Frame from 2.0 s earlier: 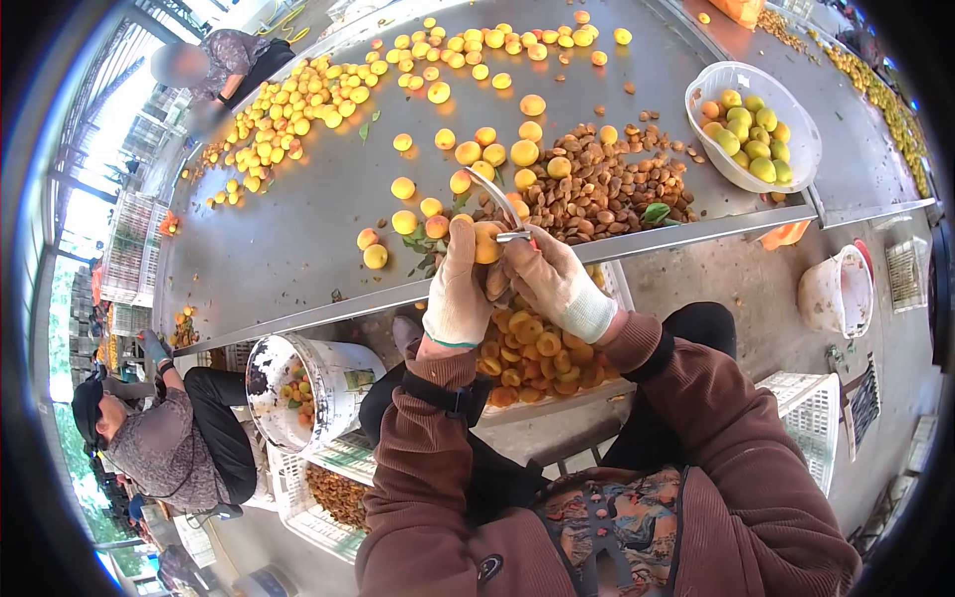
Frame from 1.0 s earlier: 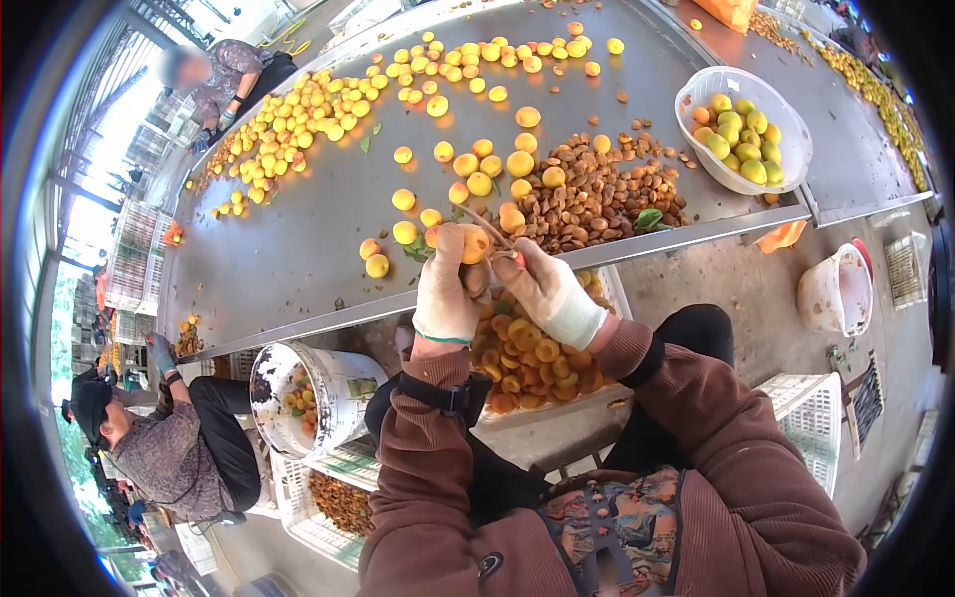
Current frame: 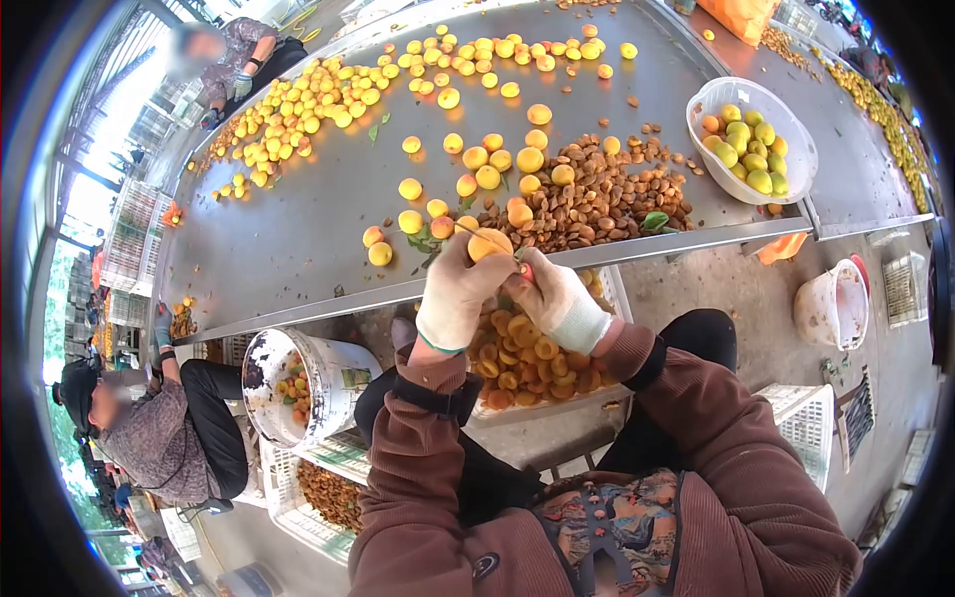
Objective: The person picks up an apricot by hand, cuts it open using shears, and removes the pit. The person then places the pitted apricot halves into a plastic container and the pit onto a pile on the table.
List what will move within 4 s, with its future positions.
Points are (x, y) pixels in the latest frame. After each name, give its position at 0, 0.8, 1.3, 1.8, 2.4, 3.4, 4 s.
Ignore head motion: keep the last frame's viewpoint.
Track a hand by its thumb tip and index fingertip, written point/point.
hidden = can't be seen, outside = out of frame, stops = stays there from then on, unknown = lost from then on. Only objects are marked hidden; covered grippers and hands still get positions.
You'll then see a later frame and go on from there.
curved-blade cutter with red handle: (510, 258) (506, 260) (507, 262) (506, 262) (503, 261) (523, 224) (541, 222)
orange apricot: (488, 246) (479, 245) (471, 242) (469, 238) (467, 236) hidden (514, 279)
left hand: (506, 245)/(503, 250) (489, 242)/(484, 228) (481, 239)/(477, 233) (482, 243)/(466, 210) (480, 239)/(416, 197) (513, 265)/(514, 245) (497, 255)/(510, 281)
right hand: (505, 282)/(520, 276) (501, 285)/(519, 277) (502, 285)/(520, 278) (502, 287)/(519, 278) (498, 286)/(513, 279) (517, 248)/(526, 248) (527, 242)/(524, 238)

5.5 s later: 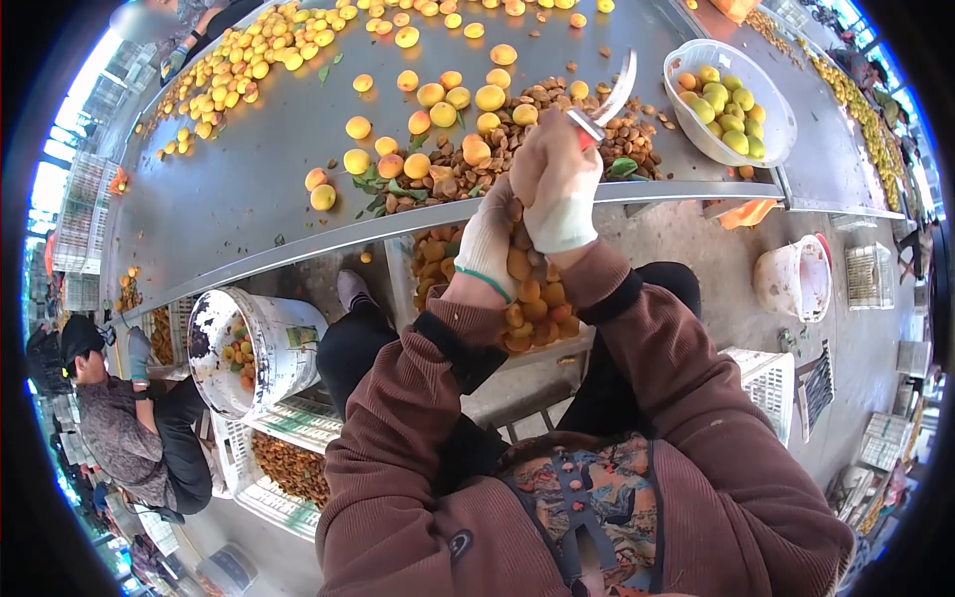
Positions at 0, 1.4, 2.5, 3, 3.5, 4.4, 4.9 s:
curved-blade cutter with red handle: (592, 121) (481, 138) (467, 165) (474, 166) (464, 176) (453, 193) (436, 190)
blushed yellow-orange apricot: (476, 149) (469, 147) (437, 181) (438, 189) (433, 192) (418, 173) (416, 167)
left hand: (504, 173)/(524, 192) (454, 246)/(462, 238) (428, 190)/(447, 169) (428, 190)/(437, 162) (437, 190)/(433, 171) (418, 172)/(421, 141) (394, 157)/(433, 155)
right hand: (548, 121)/(543, 133) (468, 153)/(492, 143) (464, 183)/(456, 191) (465, 187)/(459, 198) (461, 193)/(468, 197) (446, 216)/(444, 213) (434, 216)/(445, 194)

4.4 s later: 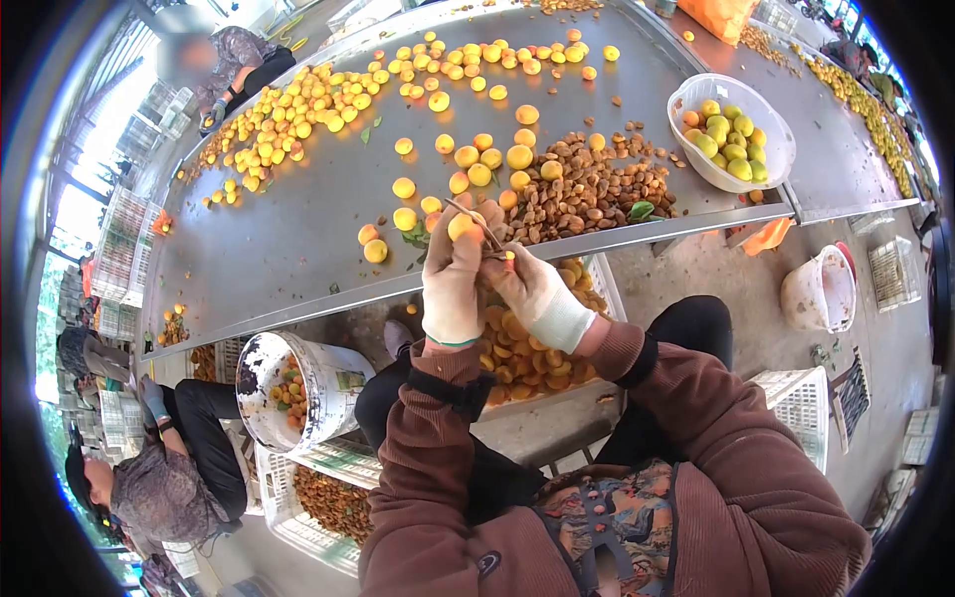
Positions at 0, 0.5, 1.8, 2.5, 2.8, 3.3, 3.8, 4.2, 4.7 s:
curved-blade cutter with red handle: (495, 245) (480, 243) (492, 238) (491, 236) (491, 244) (493, 255) (504, 213) (515, 205) (511, 213)
blushed yellow-orange apricot: (466, 228) (463, 224) (481, 225) (481, 222) (482, 227) (479, 237) (474, 237) (482, 243) (493, 251)
left hand: (466, 228)/(465, 202) (444, 216)/(476, 213) (472, 214)/(486, 206) (457, 213)/(481, 213) (469, 217)/(491, 212) (460, 228)/(494, 224) (461, 226)/(487, 220) (513, 239)/(512, 226) (516, 247)/(508, 234)
right hand: (491, 264)/(488, 262) (479, 265)/(488, 246) (490, 267)/(493, 247) (488, 264)/(492, 243) (490, 261)/(495, 237) (494, 270)/(506, 252) (495, 240)/(513, 233) (506, 223)/(516, 227) (509, 229)/(519, 236)

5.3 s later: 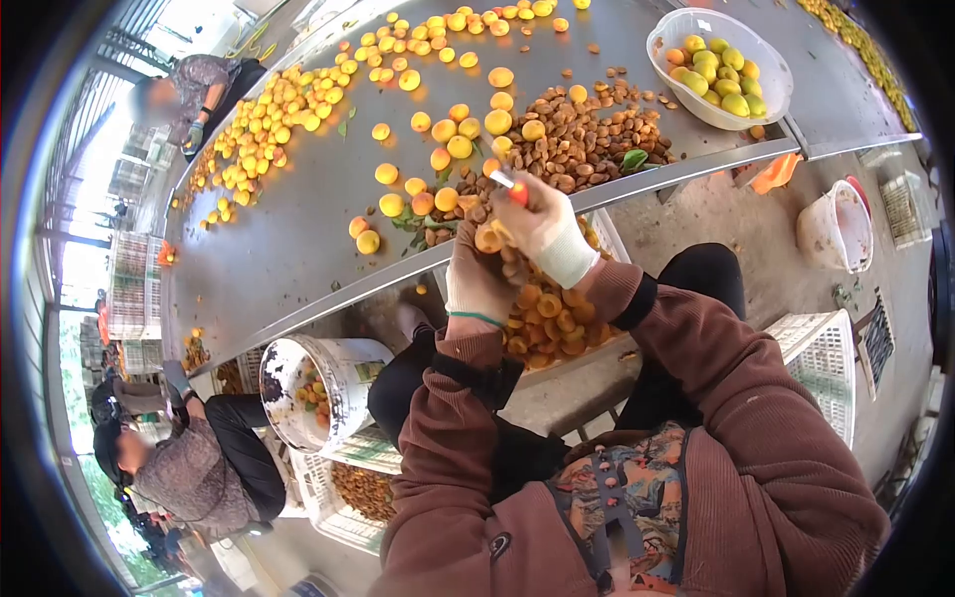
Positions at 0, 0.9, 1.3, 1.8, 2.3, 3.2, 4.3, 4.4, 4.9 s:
curved-blade cutter with red handle: (501, 178) (487, 195) (547, 139) (561, 142) (563, 139) (491, 199) (488, 227) (509, 189) (520, 101)
blushed yellow-orange apricot: (491, 236) (473, 242) (493, 245) (520, 229) hidden hidden hidden (495, 223) hidden
left hand: (476, 218)/(499, 218) (445, 220)/(473, 214) (474, 222)/(490, 223) (510, 214)/(524, 221) (504, 214)/(519, 212) (473, 185)/(486, 185) (475, 198)/(487, 195) (476, 201)/(490, 200) (521, 256)/(519, 244)
right hand: (493, 195)/(495, 202) (489, 229)/(491, 208) (515, 172)/(515, 175) (521, 152)/(521, 152) (525, 148)/(528, 152) (492, 211)/(500, 197) (504, 235)/(508, 209) (512, 203)/(522, 184) (516, 116)/(532, 107)

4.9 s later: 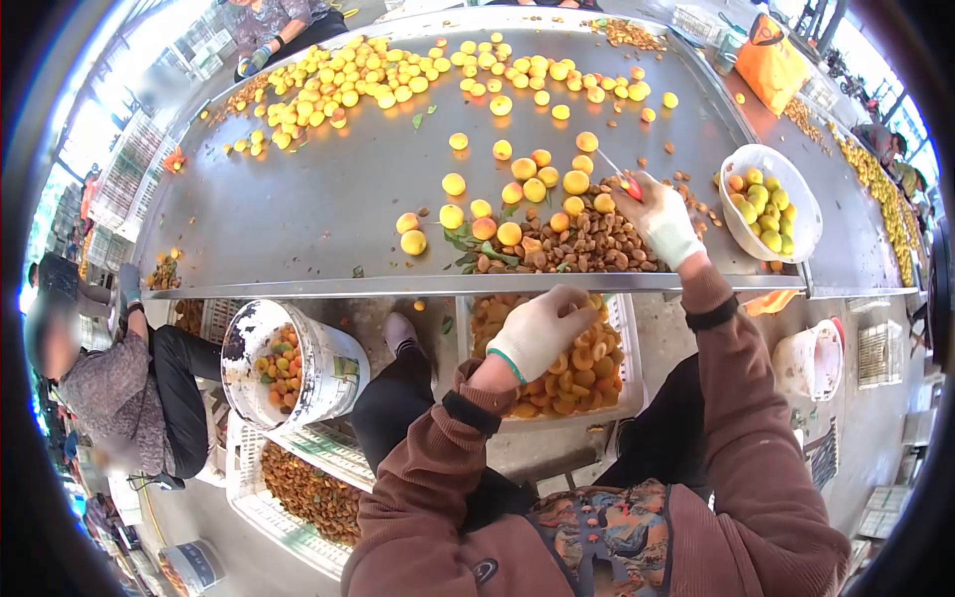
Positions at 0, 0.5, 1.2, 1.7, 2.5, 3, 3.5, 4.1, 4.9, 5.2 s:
curved-blade cutter with red handle: (622, 178) (563, 167) (599, 245) (603, 252) (595, 263) (597, 263) (597, 269) (582, 268) (589, 257) (576, 265)
yellow apricot: (576, 182) (573, 179) (578, 272) (566, 249) (568, 241) (574, 239) (586, 244) (578, 247) (570, 235) (572, 241)
left hand: (589, 314)/(582, 302) (563, 309)/(557, 296) (563, 261)/(581, 276) (544, 234)/(567, 232) (579, 247)/(573, 232) (586, 248)/(574, 223) (590, 243)/(586, 236) (554, 234)/(586, 242) (583, 234)/(581, 221) (548, 232)/(591, 244)
right hand: (616, 190)/(627, 187) (565, 183)/(576, 165) (598, 260)/(573, 254) (608, 272)/(595, 271) (597, 282)/(599, 286) (599, 283)/(602, 283) (595, 283)/(599, 276) (579, 286)/(588, 255) (587, 278)/(582, 245) (572, 278)/(584, 270)

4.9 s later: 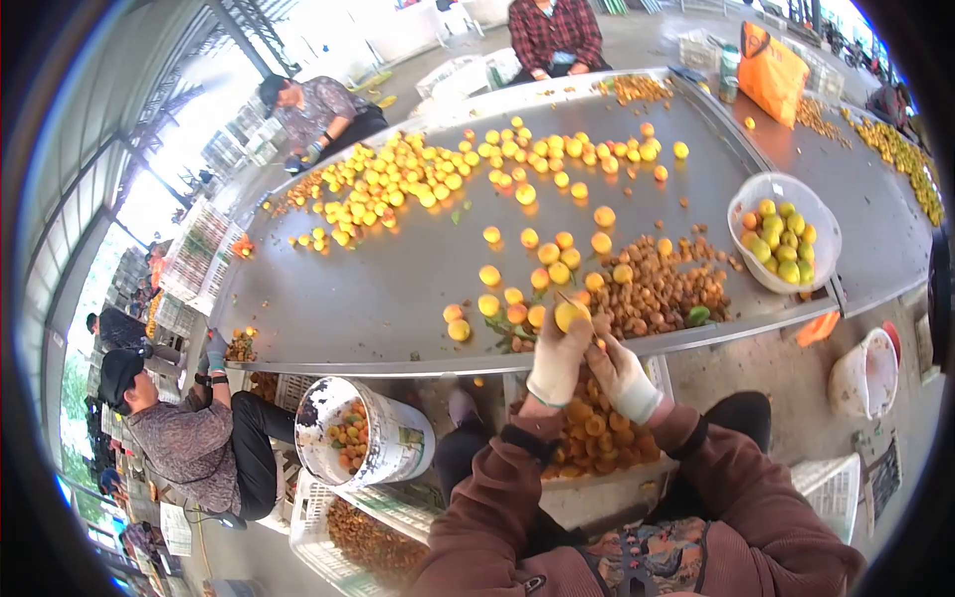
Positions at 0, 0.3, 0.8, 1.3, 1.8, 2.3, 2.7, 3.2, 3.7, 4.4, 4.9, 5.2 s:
curved-blade cutter with red handle: (591, 333) (585, 340) (580, 342) (597, 315) (605, 308) (588, 320) (567, 383) (602, 336) (655, 304) (655, 306) (675, 293) (665, 298)
yellow apricot: (571, 316) (572, 322) (564, 326) (557, 329) hidden hidden hidden (583, 389) (599, 387) (611, 386) (617, 383) (620, 384)
left hand: (580, 316)/(583, 302) (548, 319)/(591, 321) (557, 322)/(572, 325) (532, 319)/(572, 319) (592, 340)/(596, 330) (575, 338)/(592, 330) (601, 402)/(608, 378) (561, 357)/(592, 368) (580, 359)/(600, 374) (599, 351)/(619, 360) stops
right hand: (589, 352)/(586, 323) (581, 353)/(594, 344) (575, 357)/(575, 345) (592, 335)/(600, 335) (598, 322)/(603, 329) (590, 333)/(597, 339) (580, 384)/(591, 377) (592, 357)/(594, 354) (622, 304)/(630, 334) (622, 308)/(623, 322) (647, 293)/(653, 321) (634, 303)/(646, 328)

